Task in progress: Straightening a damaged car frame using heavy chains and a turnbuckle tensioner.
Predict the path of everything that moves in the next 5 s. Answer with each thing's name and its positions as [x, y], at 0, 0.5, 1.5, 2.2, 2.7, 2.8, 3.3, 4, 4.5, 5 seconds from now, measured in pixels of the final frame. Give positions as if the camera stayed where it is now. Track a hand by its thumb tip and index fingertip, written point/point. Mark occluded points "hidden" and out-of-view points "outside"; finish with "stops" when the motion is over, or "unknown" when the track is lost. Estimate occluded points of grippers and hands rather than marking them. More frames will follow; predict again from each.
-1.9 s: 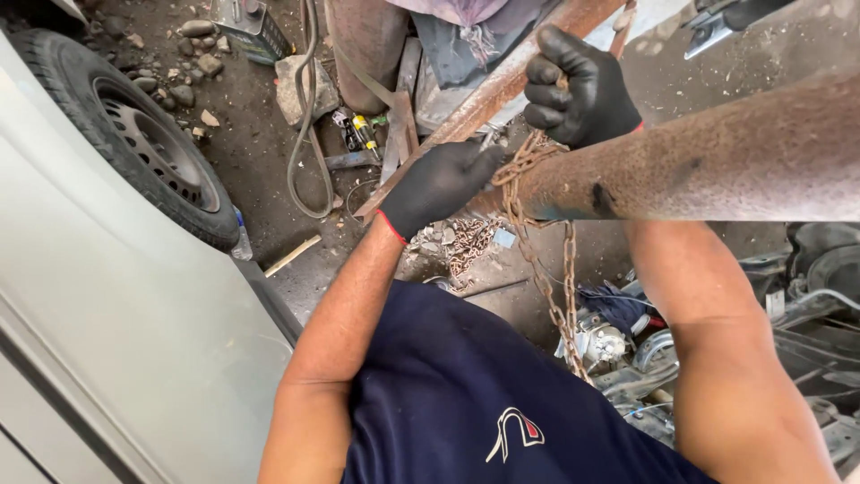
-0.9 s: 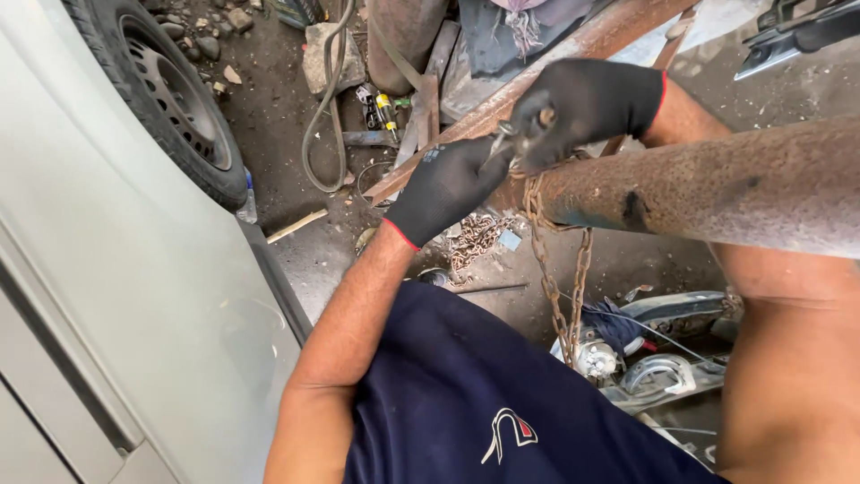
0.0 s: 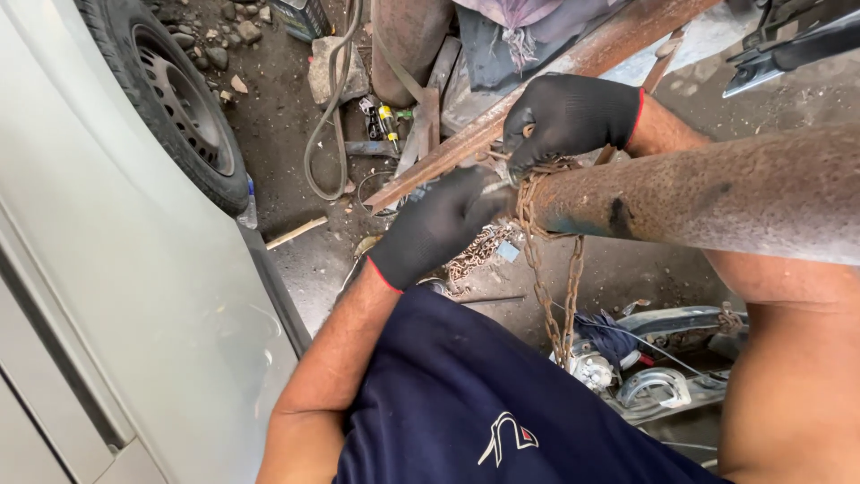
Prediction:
steel bolt with washer: [500, 181] [509, 143] [505, 162] [551, 166] [558, 163] [555, 165] [543, 173] hidden hidden hidden
left hand: [499, 201]/[502, 180] [505, 160]/[504, 150] [517, 178]/[510, 163] [517, 195]/[502, 190] [516, 187]/[504, 193] [518, 191]/[507, 188] [516, 183]/[513, 190] [533, 188]/[535, 185] [545, 174]/[537, 195] [550, 175]/[538, 191]
right hand: [519, 168]/[518, 155] [520, 178]/[519, 157] [535, 156]/[529, 146] [556, 163]/[556, 160] [563, 156]/[550, 152] [559, 162]/[549, 156] [552, 180]/[542, 167] [556, 175]/[550, 165] [551, 174]/[549, 161] [581, 86]/[570, 74]

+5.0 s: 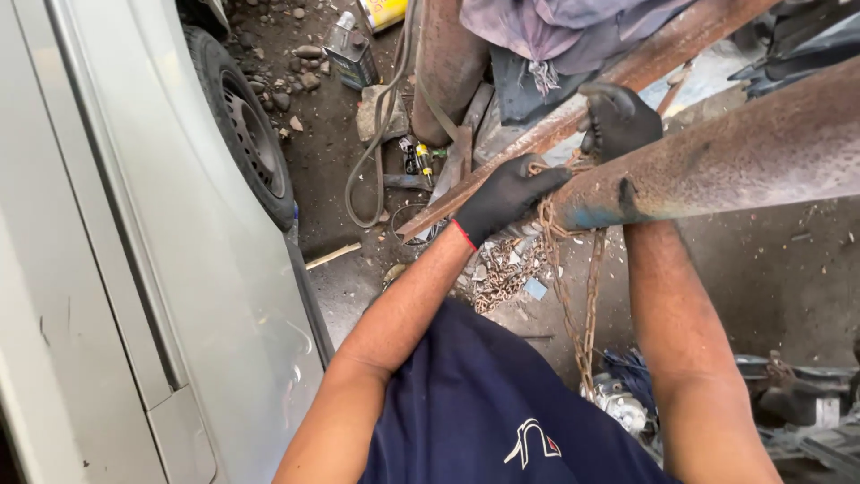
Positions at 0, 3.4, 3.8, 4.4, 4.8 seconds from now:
rusty steel chain: [550, 231] [518, 274] [546, 272] [561, 283] [554, 262]
left hand: [565, 174]/[555, 191] [569, 188]/[586, 188] [518, 168]/[540, 165] [561, 167]/[560, 170] [549, 169]/[550, 175]

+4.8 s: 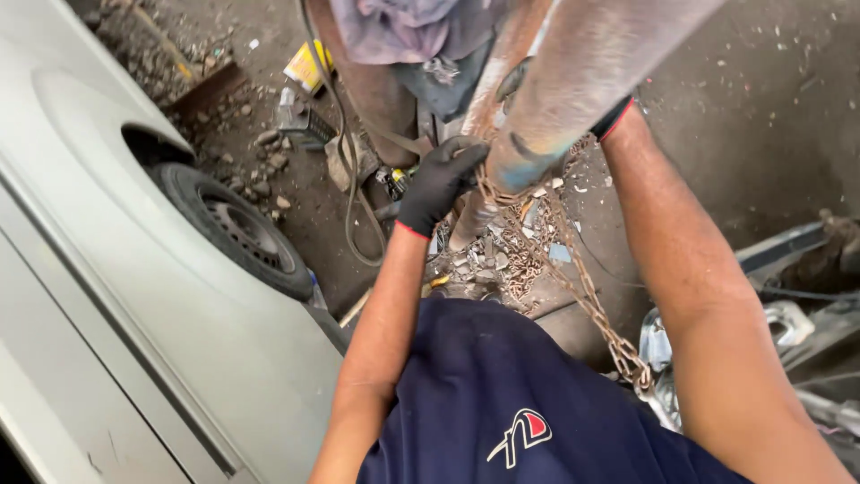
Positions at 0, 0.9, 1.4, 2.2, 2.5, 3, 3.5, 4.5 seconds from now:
rusty steel chain: [527, 226] [502, 202] stops
left hand: [481, 148]/[487, 152] [448, 142]/[476, 141] [458, 142]/[475, 145] [458, 144]/[475, 143] [460, 154]/[469, 144] [460, 159]/[463, 168] [474, 159]/[483, 148] [474, 166]/[485, 154]
right hand: [515, 95]/[507, 73] [472, 129]/[465, 130] [468, 134]/[458, 132] [469, 135]/[468, 128] [478, 139]/[471, 138] [491, 147]/[481, 147] [489, 149]/[480, 143] [485, 152]/[479, 142]

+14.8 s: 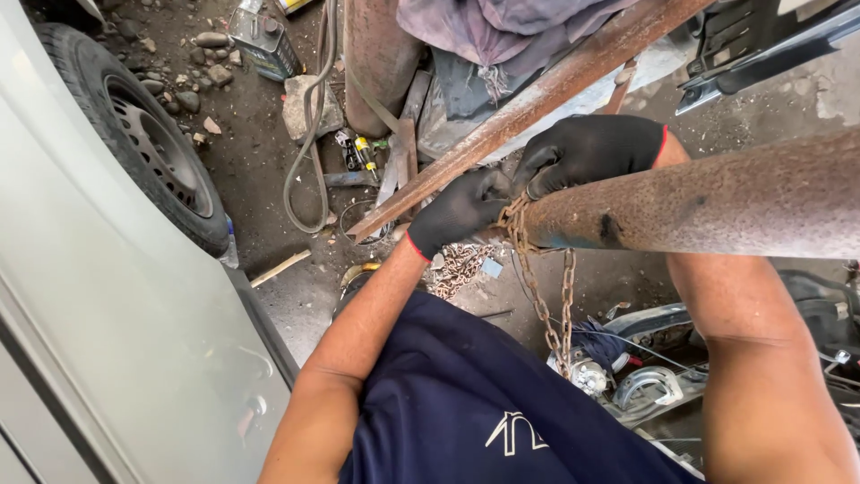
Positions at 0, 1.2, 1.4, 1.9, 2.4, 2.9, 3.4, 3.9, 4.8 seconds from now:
rusty steel chain: [521, 250] [546, 292] [544, 298] [529, 271] [527, 264] [527, 269] [530, 266] [527, 260] [520, 274]
left hand: [511, 208]/[511, 198] [502, 207]/[510, 200] [507, 203]/[516, 196] [503, 206]/[512, 194] [503, 208]/[513, 194] [495, 204]/[504, 185] [501, 201]/[510, 188] [504, 200]/[511, 192] [488, 206]/[513, 184]
right hand: [540, 195]/[523, 186] [519, 183]/[511, 173] [515, 170]/[506, 161] [534, 191]/[518, 183] [565, 217]/[539, 198] [532, 176]/[519, 168] [535, 164]/[522, 154] [539, 187]/[523, 175] [620, 194]/[616, 176]

